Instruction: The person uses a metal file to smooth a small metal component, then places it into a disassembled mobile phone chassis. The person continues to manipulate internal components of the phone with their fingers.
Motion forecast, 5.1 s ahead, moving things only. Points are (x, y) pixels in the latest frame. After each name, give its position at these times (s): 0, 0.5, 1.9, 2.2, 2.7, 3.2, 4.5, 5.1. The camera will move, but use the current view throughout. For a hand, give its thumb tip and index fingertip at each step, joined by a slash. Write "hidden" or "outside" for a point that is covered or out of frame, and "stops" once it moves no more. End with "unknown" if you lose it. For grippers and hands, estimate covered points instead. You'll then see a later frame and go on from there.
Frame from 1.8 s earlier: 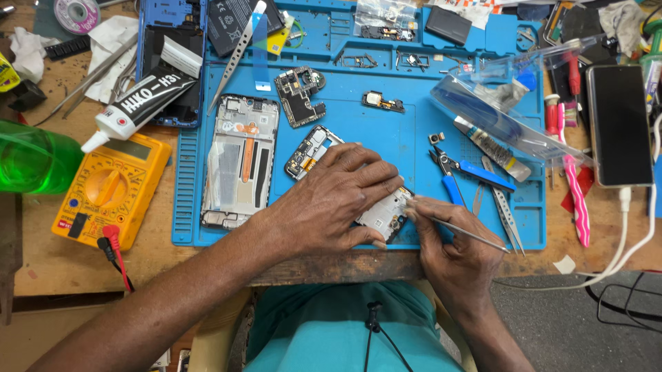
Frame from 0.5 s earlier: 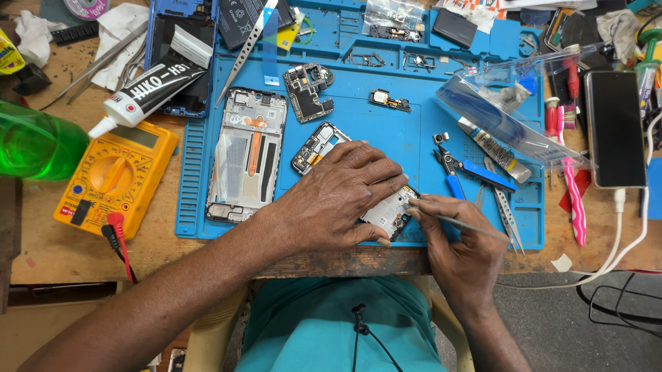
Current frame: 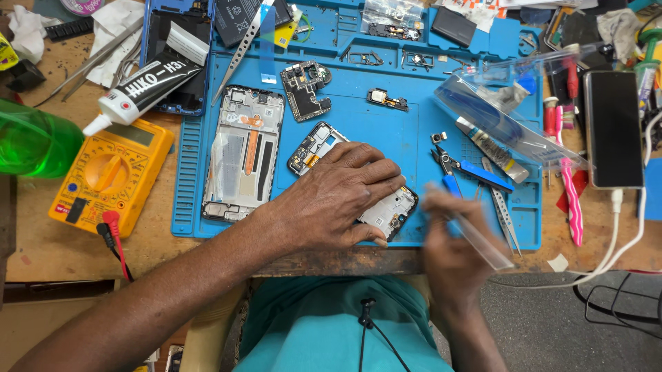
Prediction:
long metal tweezers: (471, 232) (465, 236) (507, 220) (467, 223) (466, 222) (457, 229) (495, 236) (466, 226)
right hand: (430, 193)/(432, 197) (420, 215)/(428, 208) (450, 184)/(465, 187) (422, 212)/(430, 203) (417, 211)/(424, 203) (411, 212)/(417, 212) (457, 194)/(468, 197) (419, 213)/(424, 205)

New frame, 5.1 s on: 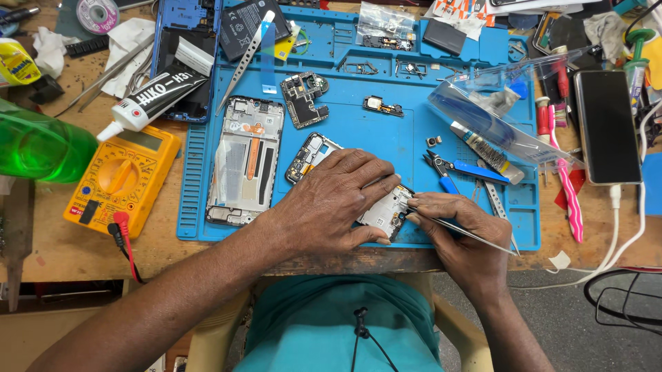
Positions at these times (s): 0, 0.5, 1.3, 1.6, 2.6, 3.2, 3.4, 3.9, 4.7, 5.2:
long metal tweezers: (460, 229) (458, 230) (453, 252) (462, 242) (455, 230) (458, 226) (457, 225) (465, 222) (454, 233) (456, 229)
right hand: (415, 218)/(420, 209) (413, 215)/(418, 209) (417, 237)/(422, 228) (419, 234)/(423, 230) (414, 216)/(415, 212) (416, 215)/(420, 212) (414, 215)/(418, 211) (418, 211)/(422, 208) (417, 213)/(419, 209) (413, 216)/(416, 213)

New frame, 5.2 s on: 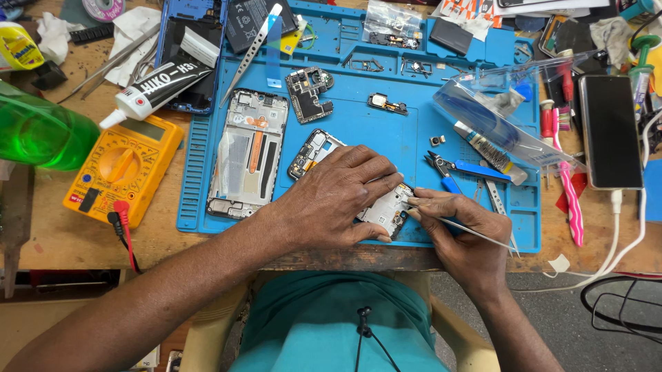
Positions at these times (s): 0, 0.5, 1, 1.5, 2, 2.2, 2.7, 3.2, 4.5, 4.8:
long metal tweezers: (460, 226) (458, 235) (453, 247) (462, 231) (461, 229) (464, 228) (461, 225) (448, 217) (453, 244) (458, 236)
right hand: (418, 213)/(421, 210) (415, 217)/(423, 217) (411, 224)/(421, 225) (418, 217)/(422, 216) (418, 216)/(420, 215) (419, 214)/(423, 213) (416, 213)/(420, 211) (413, 209)/(420, 206) (409, 221)/(417, 217) (414, 222)/(420, 211)

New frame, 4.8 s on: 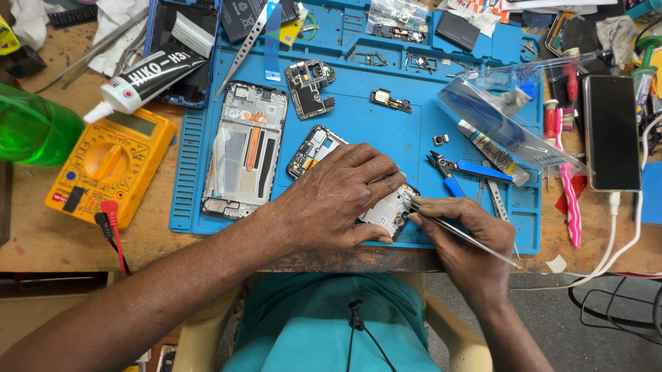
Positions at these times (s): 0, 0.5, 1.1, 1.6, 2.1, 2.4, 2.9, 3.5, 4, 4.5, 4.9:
disassembled phone chassis with black flex cable: (353, 184) (359, 176) (363, 177) (452, 169) (395, 207) (379, 198) (368, 199) (381, 196) stops
long metal tweezers: (462, 236) (506, 249) (486, 255) (533, 231) (446, 193) (433, 190) (505, 208) (404, 225) (389, 228) (383, 240) (383, 245)
left hand: (383, 247)/(400, 178) (400, 227)/(403, 158) (403, 231)/(412, 156) (423, 136)/(420, 49) (324, 241)/(324, 157) (316, 232)/(316, 151) (309, 231)/(306, 157) (326, 229)/(324, 167) (327, 229)/(322, 160) stops
right hand: (417, 221)/(423, 210) (465, 233)/(470, 214) (459, 225)/(460, 202) (444, 247)/(546, 175) (419, 248)/(416, 161) (405, 238)/(403, 162) (467, 208)/(482, 168) (373, 224)/(367, 198) (361, 224)/(352, 207) (355, 230)/(345, 214) (358, 213)/(353, 200)

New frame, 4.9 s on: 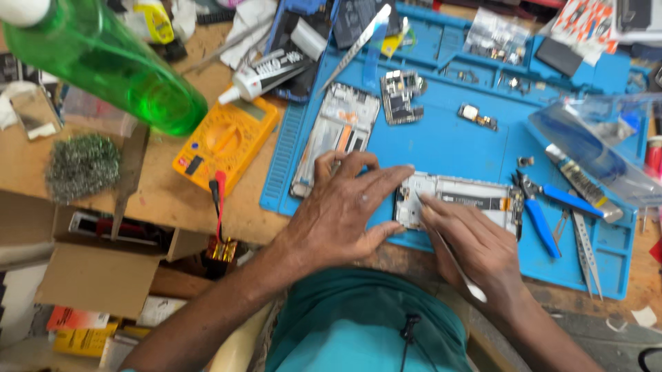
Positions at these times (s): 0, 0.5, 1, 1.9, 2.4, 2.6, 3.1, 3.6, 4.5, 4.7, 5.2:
long metal tweezers: (453, 257) (452, 257) (453, 254) (458, 268) (446, 258) (451, 257) (466, 216) (461, 199) (451, 249) (442, 262) (440, 245)
left hand: (398, 231)/(409, 163) (396, 231)/(408, 165) (395, 230)/(406, 191) (397, 232)/(405, 191) (397, 233)/(405, 182) (398, 234)/(410, 174) (398, 234)/(407, 174) (399, 235)/(409, 173) (380, 210)/(412, 179) (401, 207)/(430, 190) (434, 247)/(453, 252)
right hand: (430, 222)/(430, 208) (422, 239)/(421, 225) (420, 237)/(420, 223) (427, 228)/(434, 221) (420, 241)/(418, 226) (419, 239)/(418, 224) (422, 221)/(422, 205) (420, 212)/(417, 204) (425, 239)/(420, 226) (421, 243)/(413, 228) (444, 245)/(452, 220)

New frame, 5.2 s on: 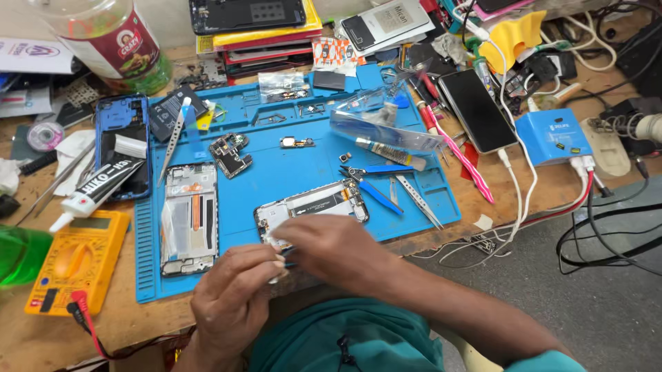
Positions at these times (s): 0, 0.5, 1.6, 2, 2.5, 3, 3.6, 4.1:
disassembled phone chassis with black flex cable: (311, 216) (311, 216) (280, 252) (283, 191) (301, 218) (279, 229) stops
long metal tweezers: (283, 258) (210, 215) (206, 279) (230, 264) (133, 316) (252, 193) (293, 185) (296, 180)
left hand: (277, 263)/(279, 259) (226, 224)/(221, 216) (222, 296)/(236, 281) (262, 266)/(263, 243) (136, 319)/(141, 300) (268, 201)/(261, 190) (307, 194)/(303, 185) (308, 190)/(305, 181)
right hand: (297, 256)/(287, 235) (371, 222)/(367, 203) (306, 266)/(240, 246) (310, 217)/(302, 180) (309, 203)/(303, 192) (368, 211)/(363, 193) (383, 240)/(386, 231) (374, 247)/(378, 239)

